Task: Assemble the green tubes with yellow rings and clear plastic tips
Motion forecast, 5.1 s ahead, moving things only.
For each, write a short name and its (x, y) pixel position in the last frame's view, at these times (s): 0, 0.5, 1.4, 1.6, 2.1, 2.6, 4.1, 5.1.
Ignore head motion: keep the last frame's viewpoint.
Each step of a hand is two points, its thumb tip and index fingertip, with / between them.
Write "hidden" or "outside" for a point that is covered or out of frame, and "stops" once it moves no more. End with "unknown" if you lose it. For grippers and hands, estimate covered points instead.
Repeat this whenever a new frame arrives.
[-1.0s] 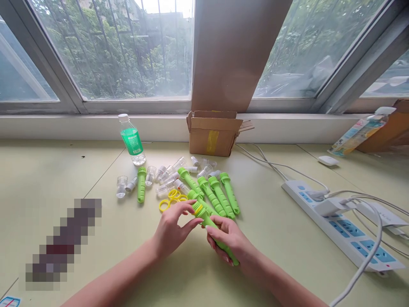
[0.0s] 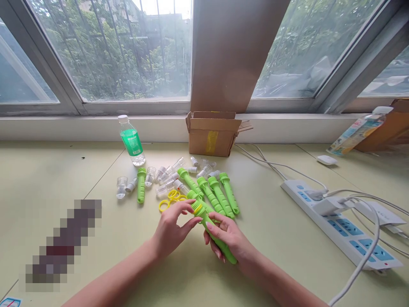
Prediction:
left hand: (197, 219)/(193, 215) (198, 219)/(193, 216) (198, 219)/(194, 217) (199, 221)/(194, 217) (203, 229)/(195, 217) (198, 222)/(194, 216) stops
right hand: (207, 222)/(206, 223) (208, 221)/(204, 230) (205, 226)/(208, 236) (207, 225)/(207, 238) (208, 224)/(209, 235) (205, 230)/(207, 231) (207, 226)/(204, 225) (205, 231)/(204, 220)

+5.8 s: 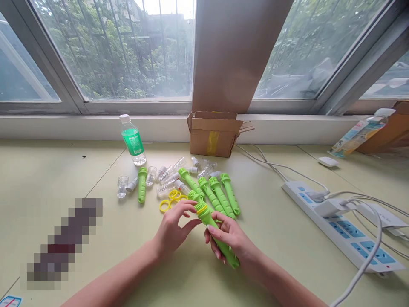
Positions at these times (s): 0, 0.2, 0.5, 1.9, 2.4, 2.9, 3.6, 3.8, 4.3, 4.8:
right hand: (208, 226)/(208, 224) (207, 226)/(205, 224) (208, 224)/(201, 226) (205, 231)/(204, 224) (207, 226)/(211, 223) (209, 224)/(206, 227) (211, 221)/(203, 231) (211, 220)/(204, 232) (210, 224)/(203, 221) (210, 221)/(204, 221)

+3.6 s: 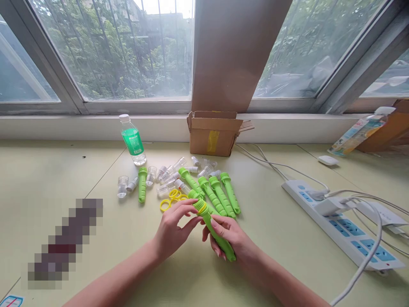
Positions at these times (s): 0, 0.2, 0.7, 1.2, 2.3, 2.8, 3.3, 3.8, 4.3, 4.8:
right hand: (211, 220)/(203, 230) (211, 219)/(204, 231) (210, 223)/(203, 220) (211, 220)/(204, 220) (208, 225)/(210, 223) (210, 222)/(207, 226) (210, 222)/(207, 227) (208, 223)/(212, 226) (210, 220)/(207, 231) (211, 217)/(211, 234)

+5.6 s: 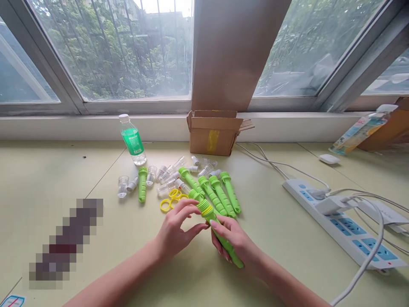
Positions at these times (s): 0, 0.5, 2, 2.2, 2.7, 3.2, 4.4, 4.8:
right hand: (210, 221)/(208, 229) (208, 225)/(207, 221) (208, 227)/(212, 221) (209, 225)/(216, 224) (212, 219)/(210, 235) (214, 216)/(215, 242) (214, 217)/(212, 233) (210, 229)/(205, 216)

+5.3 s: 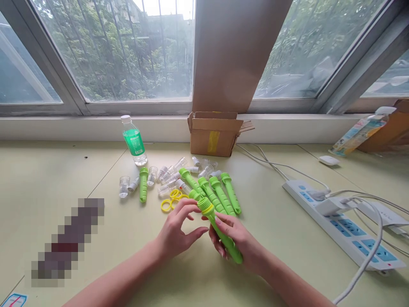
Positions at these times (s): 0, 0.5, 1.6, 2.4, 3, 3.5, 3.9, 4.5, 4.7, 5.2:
left hand: (205, 230)/(203, 212) (207, 231)/(205, 213) (205, 226)/(202, 210) (199, 214)/(199, 215) (201, 216)/(199, 219) (200, 218)/(200, 217) (192, 209)/(194, 207) (187, 204)/(189, 197) stops
right hand: (214, 217)/(204, 223) (214, 219)/(206, 214) (216, 219)/(208, 224) (216, 219)/(205, 218) (215, 219)/(212, 227) (215, 219)/(210, 225) (215, 219)/(204, 217) stops

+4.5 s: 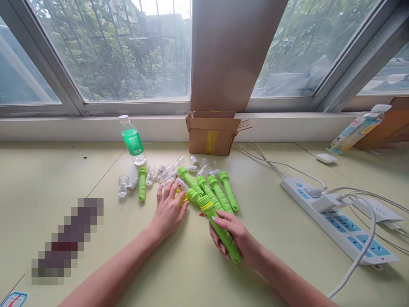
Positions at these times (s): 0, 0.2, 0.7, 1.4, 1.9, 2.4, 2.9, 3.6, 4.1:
left hand: (186, 202)/(187, 196) (187, 204)/(189, 194) (186, 204)/(188, 194) (185, 204)/(189, 190) (187, 204)/(189, 191) (188, 204)/(188, 192) (188, 204)/(187, 192) (187, 203)/(188, 184) (185, 201)/(186, 185)

